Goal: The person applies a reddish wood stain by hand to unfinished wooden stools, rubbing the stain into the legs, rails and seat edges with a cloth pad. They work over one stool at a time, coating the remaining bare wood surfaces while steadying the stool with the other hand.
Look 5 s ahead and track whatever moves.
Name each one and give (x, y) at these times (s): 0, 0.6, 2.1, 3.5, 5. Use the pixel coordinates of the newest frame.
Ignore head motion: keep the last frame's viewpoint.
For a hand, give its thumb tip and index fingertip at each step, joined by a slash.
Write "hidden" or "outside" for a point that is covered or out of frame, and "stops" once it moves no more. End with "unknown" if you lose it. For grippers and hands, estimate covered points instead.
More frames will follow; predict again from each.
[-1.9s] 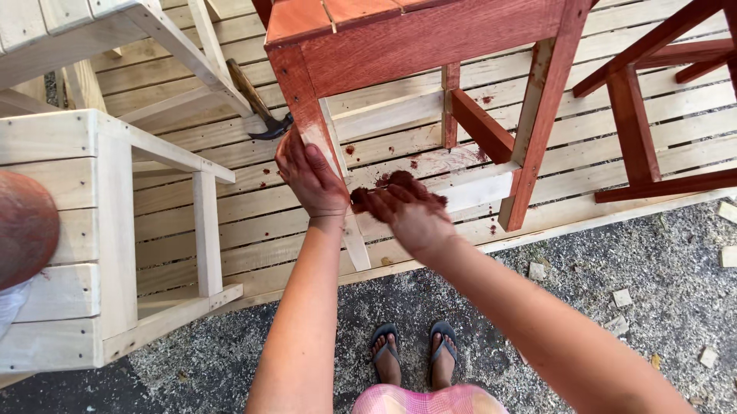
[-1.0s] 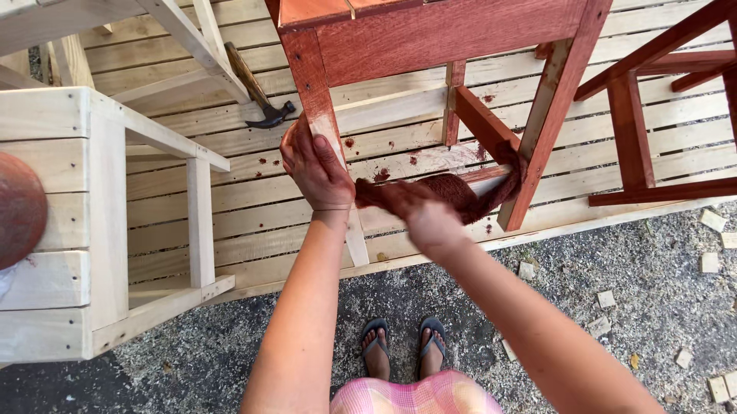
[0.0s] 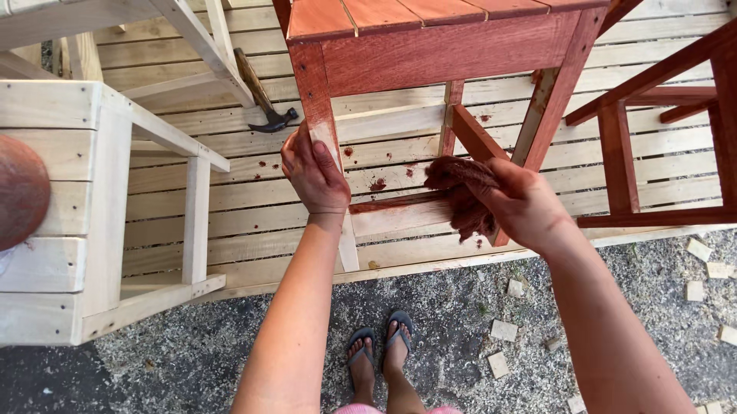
dark red stain-soaked cloth: (463, 193) (448, 201) (467, 202) (467, 190) (441, 203)
right hand: (470, 180)/(465, 181) (359, 206)/(353, 195) (444, 201)/(445, 195) (398, 198)/(402, 194) (408, 200)/(410, 199)

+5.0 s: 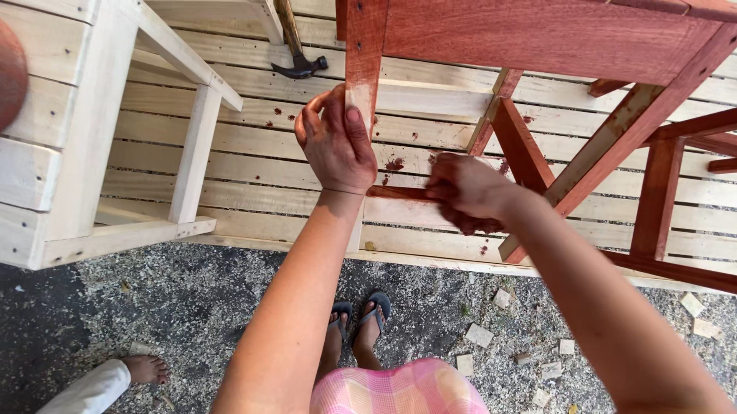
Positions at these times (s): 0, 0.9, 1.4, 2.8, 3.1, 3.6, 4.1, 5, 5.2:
dark red stain-soaked cloth: (463, 207) (473, 197) (485, 205) (537, 216) (538, 213) (559, 239) (523, 220) (489, 154) (512, 125)
left hand: (355, 109)/(350, 84) (354, 108)/(349, 85) (351, 103)/(344, 80) (358, 122)/(354, 101) (357, 126)/(354, 104) (359, 127)/(356, 104) (360, 126)/(357, 104) (501, 116)/(503, 113) (520, 93)/(510, 72)
right hand: (428, 195)/(431, 194) (383, 204)/(383, 193) (465, 175)/(464, 134) (533, 198)/(554, 207) (531, 200)/(602, 206) (576, 234)/(619, 207) (506, 217)/(529, 200) (518, 146)/(517, 118) (586, 120)/(601, 100)

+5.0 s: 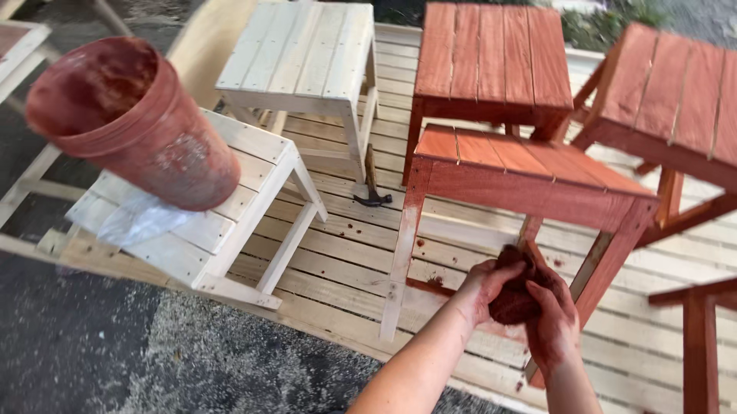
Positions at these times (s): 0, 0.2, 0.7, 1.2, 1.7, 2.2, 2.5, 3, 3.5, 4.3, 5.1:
dark red stain-soaked cloth: (515, 290) (536, 270) (548, 258) (528, 289) (529, 264) (521, 261) (548, 300) (523, 274) (498, 293) (485, 297) (486, 297)
left hand: (523, 261)/(527, 260) (540, 247)/(532, 231) (543, 287)/(554, 273) (530, 282)/(526, 269) (567, 260)/(575, 240) (567, 251)/(567, 232) (569, 254)/(574, 240) (566, 262)/(572, 233) (520, 319)/(525, 307) (522, 318)/(530, 315) (524, 323)/(529, 325)
right hand: (537, 286)/(537, 265) (598, 275)/(611, 262) (610, 280)/(599, 254) (630, 280)/(602, 252) (622, 280)/(599, 249) (613, 279)/(600, 253) (609, 280)/(596, 254) (621, 280)/(595, 249) (611, 279)/(597, 252) (602, 277)/(599, 253) (605, 274)/(591, 251)

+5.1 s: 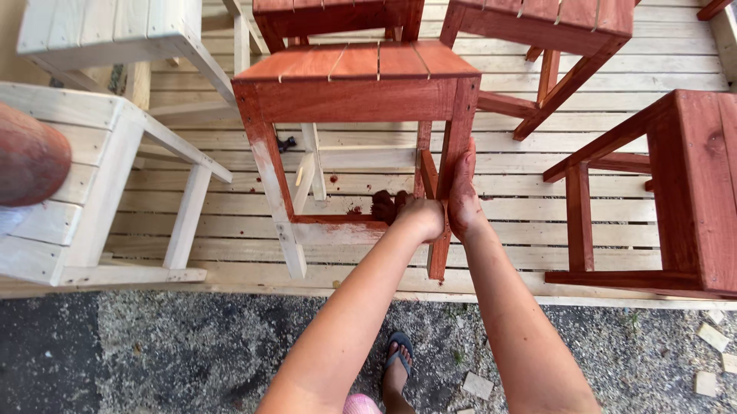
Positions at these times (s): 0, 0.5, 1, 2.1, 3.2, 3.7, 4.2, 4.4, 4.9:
dark red stain-soaked cloth: (391, 207) (461, 231) (505, 116) (464, 295) (323, 256) (458, 255) (416, 266) (466, 253) (383, 270)
left hand: (426, 221)/(434, 222) (461, 216)/(493, 211) (275, 177)/(266, 168) (271, 187)/(281, 181) (275, 195)/(289, 182) (277, 197)/(292, 187) (272, 195)/(287, 184) (272, 199)/(287, 192) (271, 196)/(286, 185)
right hand: (473, 154)/(468, 137) (506, 230)/(457, 204) (528, 104)/(559, 72) (485, 277)/(483, 290) (314, 250)/(326, 248) (475, 249)/(479, 260) (423, 261)/(439, 267) (461, 242)/(470, 257) (379, 254)/(392, 255)

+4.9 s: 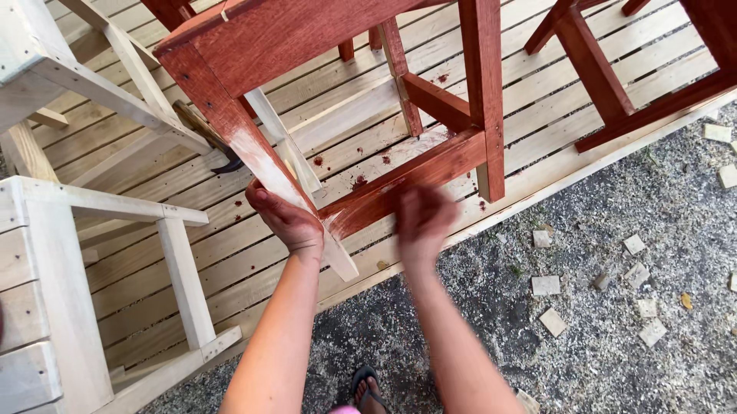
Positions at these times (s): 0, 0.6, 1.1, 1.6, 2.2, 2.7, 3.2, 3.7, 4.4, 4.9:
dark red stain-soaked cloth: (421, 209) (361, 223) (500, 138) (347, 237) (347, 247) (504, 143) (355, 235) (501, 160) (436, 232) (499, 175)
right hand: (408, 194)/(422, 189) (350, 212)/(356, 212) (501, 122)/(510, 136) (332, 236)/(339, 231) (331, 246)/(338, 237) (492, 128)/(498, 144) (338, 227)/(349, 225) (497, 144)/(502, 163) (416, 223)/(432, 214) (482, 182)/(490, 179)

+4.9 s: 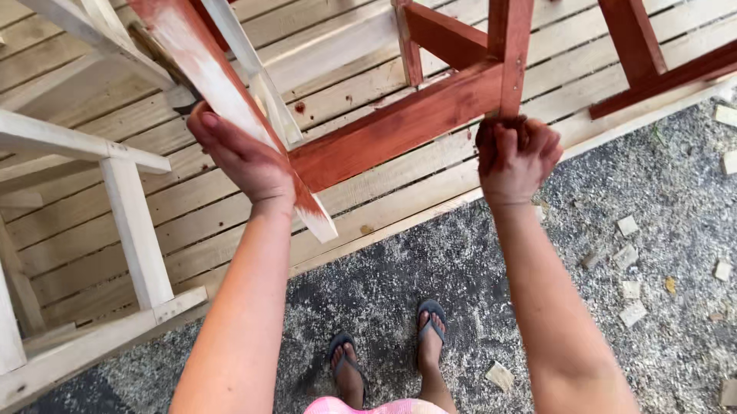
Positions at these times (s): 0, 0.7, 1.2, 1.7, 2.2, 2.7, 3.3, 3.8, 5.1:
dark red stain-soaked cloth: (507, 136) (465, 147) (459, 191) (431, 175) (450, 131) (440, 134) (439, 139) (489, 181) (347, 187)
left hand: (208, 120)/(221, 104) (205, 129)/(223, 115) (202, 124)/(205, 110) (427, 189)/(424, 170) (463, 119)/(465, 115) (471, 129)/(464, 116) (476, 133)/(459, 114) (489, 163)/(489, 152) (338, 197)/(337, 171)
right hand: (487, 143)/(496, 139) (484, 130)/(485, 118) (480, 185)/(467, 169) (443, 183)/(435, 175) (540, 137)/(476, 145) (538, 125)/(460, 136) (537, 123)/(458, 133) (570, 123)/(495, 136) (372, 166)/(338, 167)

